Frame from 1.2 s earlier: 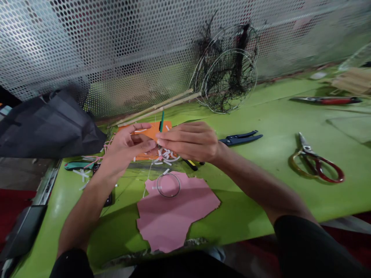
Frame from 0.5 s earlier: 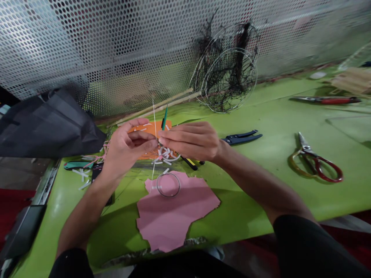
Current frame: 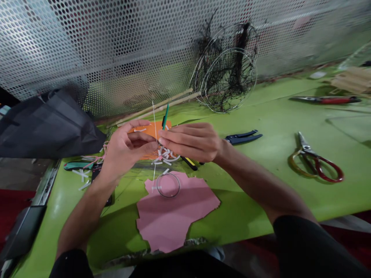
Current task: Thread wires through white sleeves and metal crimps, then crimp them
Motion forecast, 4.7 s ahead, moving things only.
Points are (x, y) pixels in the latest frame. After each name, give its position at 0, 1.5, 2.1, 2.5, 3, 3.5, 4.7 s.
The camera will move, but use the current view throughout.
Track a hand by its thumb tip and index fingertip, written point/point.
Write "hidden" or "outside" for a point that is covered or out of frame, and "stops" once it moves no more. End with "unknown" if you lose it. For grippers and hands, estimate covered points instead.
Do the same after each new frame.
small green-handled metal tool: (164, 123) (163, 131) (164, 137) (163, 131) (163, 136) (163, 139) (161, 141)
thin silver wire: (156, 137) (157, 130) (158, 129) (156, 130) (158, 127) (155, 128) (155, 132)
left hand: (162, 150)/(149, 125) (167, 145)/(149, 122) (161, 142)/(150, 130) (161, 140)/(146, 122) (162, 142)/(144, 120) (165, 144)/(147, 120) (162, 141)/(147, 121)
right hand: (169, 148)/(162, 146) (167, 142)/(165, 141) (165, 143)/(164, 141) (166, 144)/(162, 143) (164, 142)/(162, 139) (162, 143)/(163, 141) (161, 146)/(160, 144)

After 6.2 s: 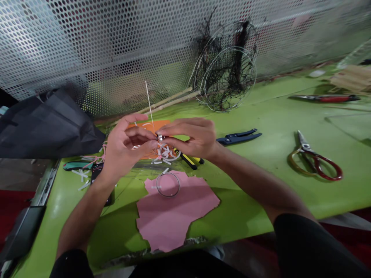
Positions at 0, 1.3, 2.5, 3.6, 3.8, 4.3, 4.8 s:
left hand: (163, 146)/(148, 121) (157, 141)/(154, 135) (155, 139)/(149, 124) (156, 142)/(149, 123) (155, 143)/(149, 122) (155, 142)/(148, 119) (150, 145)/(160, 141)

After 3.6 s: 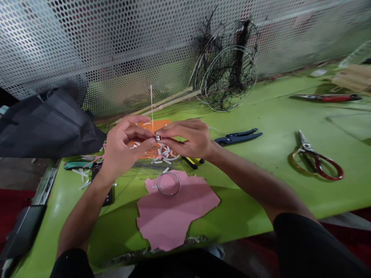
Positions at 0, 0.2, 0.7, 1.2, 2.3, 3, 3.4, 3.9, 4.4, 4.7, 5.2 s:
small green-handled metal tool: (158, 137) (158, 138) (159, 138) hidden (161, 122) (160, 133) (160, 139) (161, 137) (158, 138) (159, 135) (159, 134)
thin silver wire: (153, 129) (153, 130) (152, 130) hidden (154, 137) (152, 129) (153, 134) (152, 130) stops
left hand: (157, 142)/(150, 123) (156, 142)/(149, 121) (155, 141)/(148, 119) (150, 145)/(160, 140) (159, 140)/(150, 123) (161, 141)/(146, 116) (158, 144)/(143, 117) (158, 140)/(144, 112) (162, 140)/(145, 114) (161, 141)/(148, 117) (160, 140)/(147, 119)

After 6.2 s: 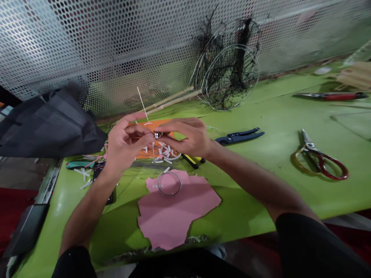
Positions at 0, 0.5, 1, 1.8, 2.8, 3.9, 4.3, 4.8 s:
small green-handled metal tool: (157, 135) (158, 134) (160, 134) (163, 132) (168, 150) stops
thin silver wire: (151, 130) (151, 129) (150, 128) (151, 130) (153, 130) (157, 143) (156, 145) (158, 147)
left hand: (160, 140)/(146, 117) (158, 137)/(145, 117) (159, 136)/(146, 117) (157, 135)/(147, 119) (161, 138)/(153, 129) (156, 137)/(156, 130) (166, 151)/(159, 135) (167, 152)/(160, 138)
right hand: (157, 138)/(153, 134) (158, 136)/(156, 134) (159, 135)/(156, 135) (160, 134)/(157, 132) (160, 133)/(165, 134) (166, 137)/(168, 139) (167, 140)/(168, 142) (167, 141)/(169, 143)

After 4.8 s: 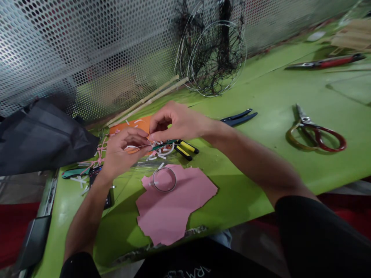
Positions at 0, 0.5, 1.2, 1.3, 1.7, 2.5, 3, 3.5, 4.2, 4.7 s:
thin silver wire: (144, 148) (147, 146) (149, 147) (148, 144) (143, 139) (147, 142) (134, 139) (124, 136) (108, 129) (103, 134)
thin wire with white sleeve: hidden hidden hidden hidden hidden hidden (112, 189) (112, 189) (112, 189) (110, 127)
left hand: (154, 150)/(145, 137) (151, 149)/(147, 138) (156, 154)/(148, 135) (154, 150)/(146, 133) (143, 141)/(137, 130) (148, 153)/(145, 142) (135, 143)/(131, 135) (125, 139)/(121, 132) (111, 135)/(104, 127) (107, 138)/(103, 129)
right hand: (151, 140)/(154, 141) (153, 142)/(156, 146) (152, 144)/(155, 148) (151, 137)/(158, 142) (161, 127)/(163, 127) (143, 128)/(150, 132) (158, 153)/(158, 154) (153, 167)/(153, 168) (129, 193)/(132, 193) (131, 159)/(133, 158)

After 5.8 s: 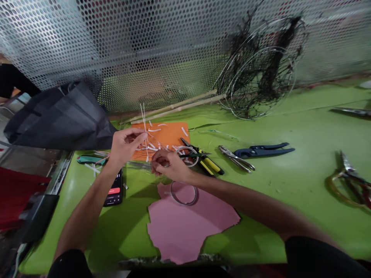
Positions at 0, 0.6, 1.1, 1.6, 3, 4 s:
thin silver wire: (144, 131) (156, 148) (160, 149) (161, 152) (162, 147) (167, 145)
thin wire with white sleeve: (146, 134) (150, 168) (154, 169) (157, 169) (162, 154) (163, 151)
left hand: (149, 138)/(146, 134) (160, 153)/(156, 151) (165, 158)/(160, 155) (165, 155)/(162, 153) (165, 151)/(160, 151) (168, 153)/(165, 148)
right hand: (152, 167)/(153, 165) (161, 142)/(162, 144) (160, 145)/(165, 147) (161, 145)/(165, 147) (164, 139)/(167, 142) (169, 134)/(174, 141)

